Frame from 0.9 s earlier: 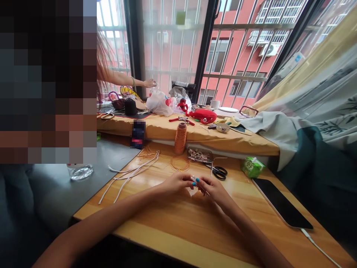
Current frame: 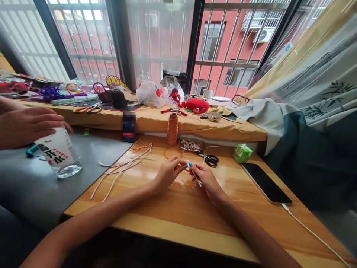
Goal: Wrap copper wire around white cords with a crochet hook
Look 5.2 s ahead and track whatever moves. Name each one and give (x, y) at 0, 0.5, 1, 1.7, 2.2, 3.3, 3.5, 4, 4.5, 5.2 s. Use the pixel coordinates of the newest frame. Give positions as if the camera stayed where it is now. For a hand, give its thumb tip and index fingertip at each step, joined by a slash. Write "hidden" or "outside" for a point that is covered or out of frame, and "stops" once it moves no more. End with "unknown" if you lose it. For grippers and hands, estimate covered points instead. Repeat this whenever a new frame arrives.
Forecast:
left hand: (186, 167)/(186, 167) (183, 164)/(184, 162) (184, 169)/(191, 165) (184, 169)/(189, 168) (186, 169)/(190, 168) (185, 163)/(184, 168) (185, 164)/(184, 169) (185, 161)/(185, 162) (183, 163)/(182, 160) (181, 162)/(185, 165)

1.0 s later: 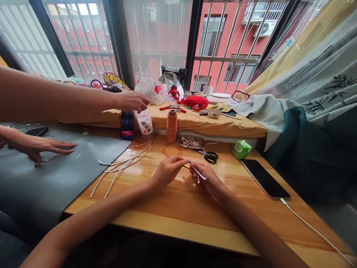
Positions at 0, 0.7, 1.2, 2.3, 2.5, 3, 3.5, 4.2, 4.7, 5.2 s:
left hand: (183, 165)/(190, 162) (184, 166)/(189, 165) (185, 166)/(189, 165) (184, 159)/(184, 165) (184, 161)/(184, 165) (184, 158)/(184, 159) (182, 159)/(181, 157) (180, 159)/(184, 161) (182, 161)/(185, 160) (182, 164)/(185, 163)

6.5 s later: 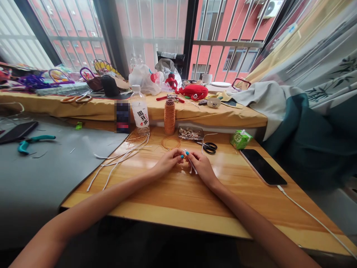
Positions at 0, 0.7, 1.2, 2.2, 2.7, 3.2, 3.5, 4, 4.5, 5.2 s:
short white cord piece with copper wire: (191, 163) (183, 164) (182, 166) (185, 163) (193, 156) (189, 161) (191, 164) (185, 163) (184, 161) (184, 158)
left hand: (184, 157)/(185, 157) (184, 155)/(183, 155) (183, 155)/(182, 155) (184, 154)/(184, 153) (181, 161)/(187, 162) (182, 159)/(187, 160) (183, 162)/(187, 164) (180, 158)/(184, 161) (179, 158)/(178, 161) (177, 156)/(179, 157)
right hand: (187, 153)/(186, 159) (185, 158)/(182, 155) (184, 159)/(180, 158) (188, 155)/(187, 157) (195, 149)/(195, 151) (189, 152)/(190, 154) (192, 150)/(193, 152) (188, 157)/(188, 161) (187, 166)/(184, 169) (186, 162)/(187, 162)

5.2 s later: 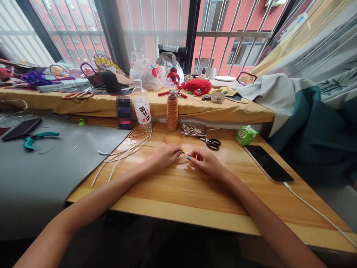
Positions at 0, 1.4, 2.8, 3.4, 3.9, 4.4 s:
short white cord piece with copper wire: (188, 154) (188, 155) (191, 152) (187, 154) (181, 160) (181, 162)
right hand: (190, 158)/(190, 159) (190, 154)/(189, 154) (188, 153)/(186, 152) (184, 160)/(185, 167) (184, 165)/(184, 171) (184, 169)/(184, 174)

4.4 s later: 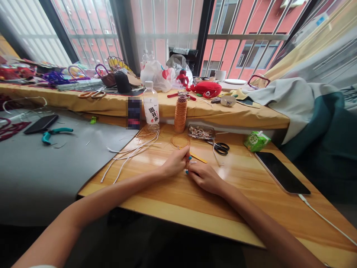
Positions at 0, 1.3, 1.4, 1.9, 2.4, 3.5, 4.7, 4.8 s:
short white cord piece with copper wire: (188, 165) (199, 151) (200, 152) (199, 152) (196, 157) (190, 144) (213, 135) (216, 135)
black-handled scissors: (220, 148) (220, 148) (220, 148) (220, 148) (220, 148) (222, 157) (233, 155) (233, 156)
left hand: (186, 158)/(188, 160) (194, 150)/(193, 154) (195, 153)/(194, 155) (196, 151)/(196, 154) (194, 157)/(199, 145) (185, 145)/(188, 149) (208, 128)/(211, 131) (214, 126)/(215, 131)
right hand: (190, 172)/(191, 178) (202, 150)/(199, 149) (202, 150)/(198, 150) (206, 149)/(203, 154) (205, 149)/(201, 152) (223, 158)/(232, 165) (226, 155)/(228, 162) (227, 154)/(230, 163)

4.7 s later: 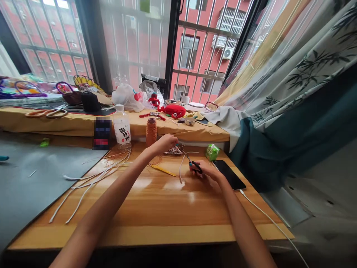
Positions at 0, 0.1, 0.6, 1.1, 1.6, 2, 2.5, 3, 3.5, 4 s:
short white cord piece with copper wire: (178, 149) (181, 149) (186, 149) (186, 148) (185, 148) (185, 149) (185, 150) (184, 150) (185, 150) (173, 144)
black-handled scissors: (193, 165) (193, 166) (194, 163) (194, 162) (194, 163) (192, 164) (191, 165) (191, 164) (191, 164) (203, 164)
left hand: (174, 143)/(177, 146) (178, 142)/(180, 145) (186, 144)/(187, 146) (185, 142)/(186, 146) (183, 141)/(185, 144) (183, 144)/(183, 145) (183, 144)/(184, 146) (182, 144)/(183, 145) (182, 145)/(183, 147) (170, 142)/(173, 144)
right hand: (188, 166)/(192, 172) (189, 165)/(193, 172) (190, 161)/(194, 169) (189, 160)/(193, 168) (188, 163)/(194, 170) (185, 163)/(193, 170) (184, 164)/(192, 172) (185, 164)/(192, 171) (184, 163)/(193, 171) (198, 166)/(201, 162)

